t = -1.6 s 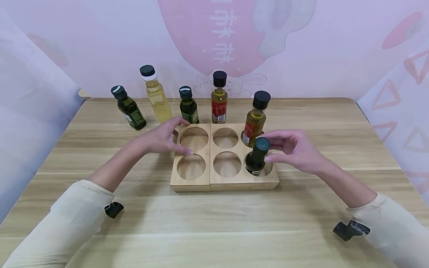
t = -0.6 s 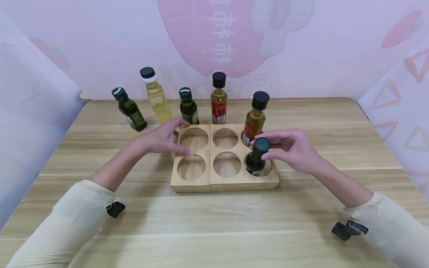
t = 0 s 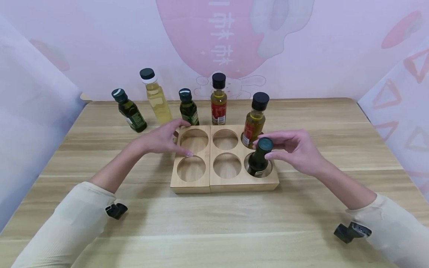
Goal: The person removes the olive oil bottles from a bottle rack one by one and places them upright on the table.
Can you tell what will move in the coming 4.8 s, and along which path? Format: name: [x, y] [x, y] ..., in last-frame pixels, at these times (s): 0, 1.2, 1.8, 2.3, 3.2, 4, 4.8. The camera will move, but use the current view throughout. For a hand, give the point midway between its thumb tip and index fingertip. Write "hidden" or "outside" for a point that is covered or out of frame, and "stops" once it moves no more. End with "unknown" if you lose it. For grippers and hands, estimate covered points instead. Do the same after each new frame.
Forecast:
small dark green bottle: [259, 158] [264, 155] [269, 148] [275, 142] [288, 132] [290, 124] [285, 120]
right hand: [252, 148] [261, 141] [266, 131] [273, 123] [287, 113] [288, 103] [283, 101]

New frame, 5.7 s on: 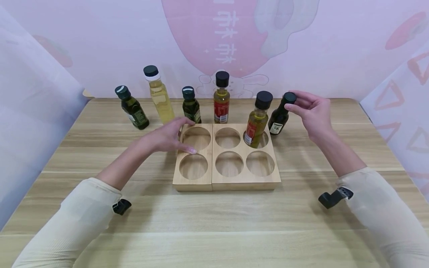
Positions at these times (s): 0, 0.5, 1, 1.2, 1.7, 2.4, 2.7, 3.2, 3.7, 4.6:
small dark green bottle: [280, 115] [276, 112] [273, 110] [273, 110] [272, 111] [273, 110] [274, 115] stops
right hand: [277, 100] [272, 97] [267, 96] [266, 95] [264, 95] [263, 96] [266, 97] [279, 91] [278, 87] [260, 100]

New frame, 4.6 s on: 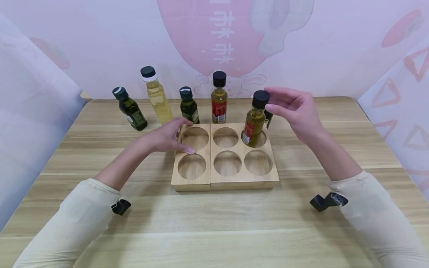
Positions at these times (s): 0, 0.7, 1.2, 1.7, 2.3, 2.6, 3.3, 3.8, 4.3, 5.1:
red-label olive oil bottle: [255, 120] [255, 121] [255, 121] [258, 118] [269, 108] [277, 104] [288, 103] [296, 103] stops
right hand: [257, 100] [251, 103] [252, 103] [255, 97] [271, 79] [280, 74] [293, 73] [302, 74] [300, 77] [297, 83]

